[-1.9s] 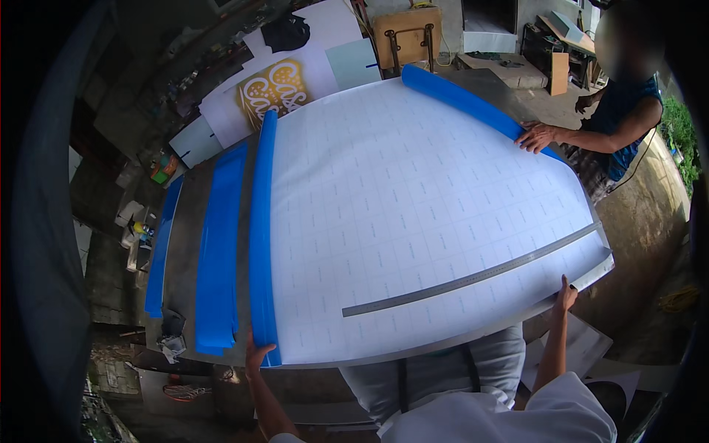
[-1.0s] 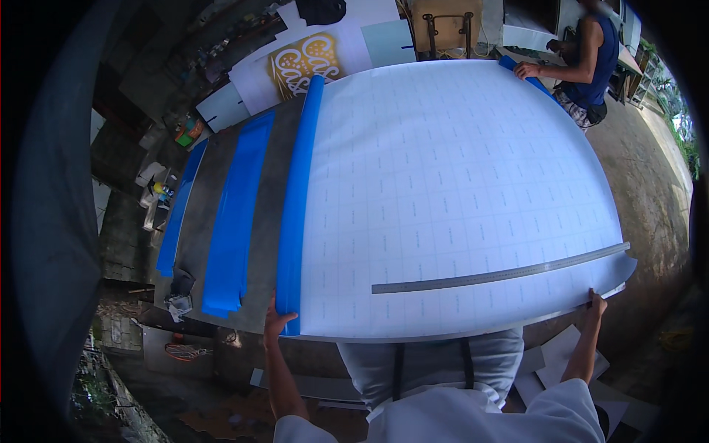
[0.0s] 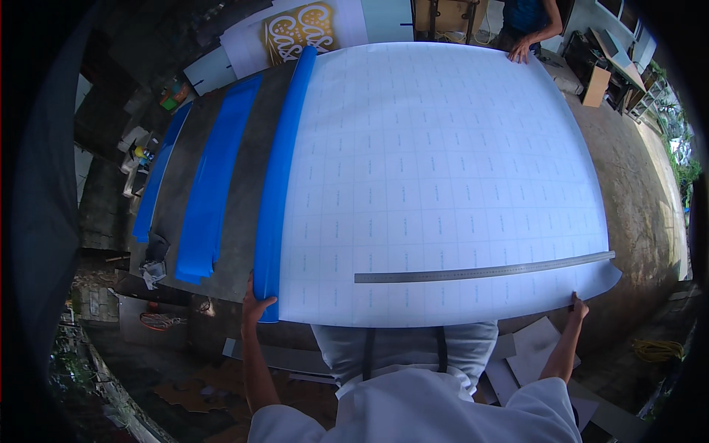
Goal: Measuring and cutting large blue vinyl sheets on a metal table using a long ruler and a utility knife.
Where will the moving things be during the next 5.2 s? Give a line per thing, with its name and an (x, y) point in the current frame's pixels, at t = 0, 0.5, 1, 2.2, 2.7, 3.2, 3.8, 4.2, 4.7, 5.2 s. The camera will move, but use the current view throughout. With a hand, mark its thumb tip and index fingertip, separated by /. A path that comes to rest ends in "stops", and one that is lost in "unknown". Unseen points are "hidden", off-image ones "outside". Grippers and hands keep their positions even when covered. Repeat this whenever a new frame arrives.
large blue vinyl sheet with white backing: (430, 186) (439, 178) (431, 181) (422, 184) (414, 183) (397, 184) (406, 184) (433, 185) (413, 186) (413, 186)
long steel ruler: (490, 271) (493, 271) (476, 268) (377, 166) (372, 145) (370, 142) (369, 158) (373, 158) (374, 153) (369, 157)
left hand: (275, 300)/(254, 270) (404, 275)/(399, 254) (385, 303)/(387, 293) (382, 283)/(370, 265) (383, 248)/(365, 227) (376, 242)/(365, 225) (378, 279)/(368, 260) (377, 287)/(371, 269) (376, 286)/(374, 270) (371, 281)/(369, 269)
right hand: (574, 291)/(574, 293) (562, 284)/(576, 282) (510, 253)/(529, 253) (396, 258)/(400, 236) (392, 262)/(396, 236) (384, 276)/(392, 239) (436, 277)/(432, 254) (584, 224)/(603, 213) (376, 265)/(375, 244) (452, 252)/(461, 229)

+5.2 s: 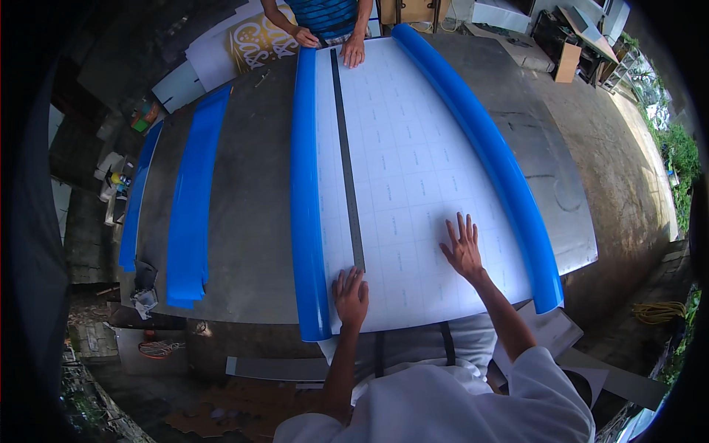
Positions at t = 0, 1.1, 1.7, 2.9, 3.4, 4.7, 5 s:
long steel ruler: (347, 157) (342, 157) (343, 168) (343, 178) (343, 177) (342, 178) (344, 170)
left hand: (365, 284)/(361, 271) (367, 277)/(357, 261) (331, 276)/(321, 263) stops
right hand: (442, 245)/(449, 220) (366, 267)/(363, 248) (361, 255)/(358, 242) stops

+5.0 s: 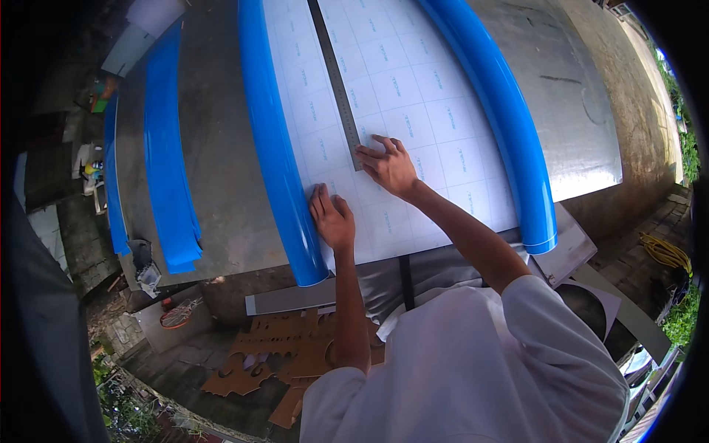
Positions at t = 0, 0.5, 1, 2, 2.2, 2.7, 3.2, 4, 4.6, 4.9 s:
long steel ruler: (332, 69) (329, 62) (332, 69) (338, 60) (336, 67) (338, 70) (344, 75) (347, 93) (343, 87) (343, 82)
left hand: (336, 197)/(324, 185) (375, 177)/(364, 161) (373, 178)/(366, 166) (386, 189)/(380, 174) (384, 190)/(378, 177) (404, 189)/(389, 186) (424, 191)/(406, 193) (421, 194)/(402, 191) stops
right hand: (366, 166)/(360, 154) (363, 165)/(356, 143) (364, 157)/(356, 128) (329, 37)/(331, 19) (338, 53)/(329, 21) (335, 50)/(332, 25) (340, 47)/(331, 23) (339, 45)/(336, 20) (336, 42)/(332, 24) (335, 41)/(329, 23)

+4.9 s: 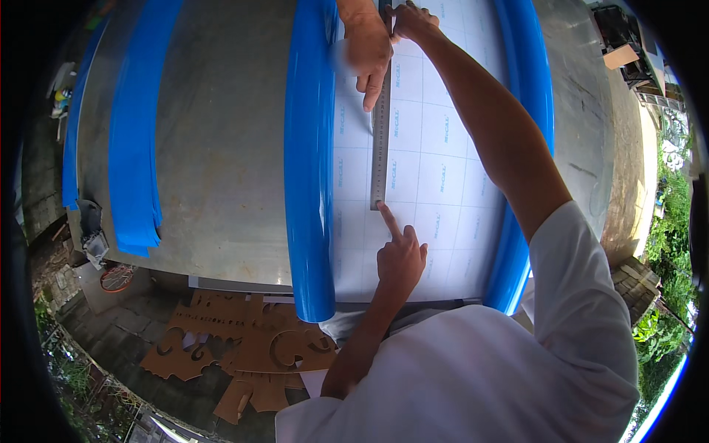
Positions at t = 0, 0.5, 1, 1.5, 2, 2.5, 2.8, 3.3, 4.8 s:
large blue vinyl sheet with white backing: (412, 105) (412, 105) (412, 105) (412, 105) (412, 105) (412, 105) (412, 105) (412, 105) (438, 102)
long steel ruler: (383, 91) (383, 87) (382, 77) (381, 74) (383, 64) (381, 59) (382, 56) (383, 54) (385, 50)
left hand: (423, 245)/(403, 237) (423, 244)/(404, 235) (422, 246)/(404, 237) (422, 246)/(403, 236) (421, 246)/(402, 237) (419, 246)/(402, 237) (420, 246)/(402, 236) (421, 246)/(402, 236) (329, 275)/(292, 248)

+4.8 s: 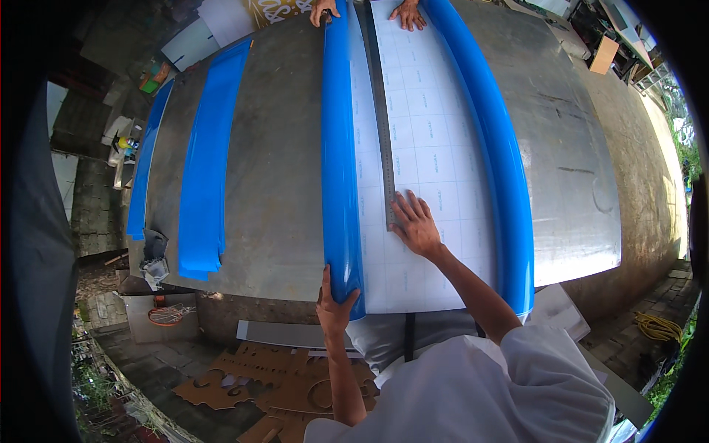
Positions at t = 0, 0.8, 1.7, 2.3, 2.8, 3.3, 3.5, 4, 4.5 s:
large blue vinyl sheet with white backing: (421, 144) (415, 112) (415, 134) (417, 143) (415, 172) (411, 186) (410, 188) stops
long steel ruler: (382, 116) hidden (386, 116) (389, 142) (393, 169) (395, 183) (394, 185) stops
left hand: (357, 291)/(327, 264) (364, 231)/(331, 208) (365, 222)/(330, 198) (364, 220)/(329, 197) (348, 219)/(324, 203) (338, 239)/(326, 225) (338, 240)/(328, 226) (343, 239)/(332, 228) (345, 240)/(333, 229)

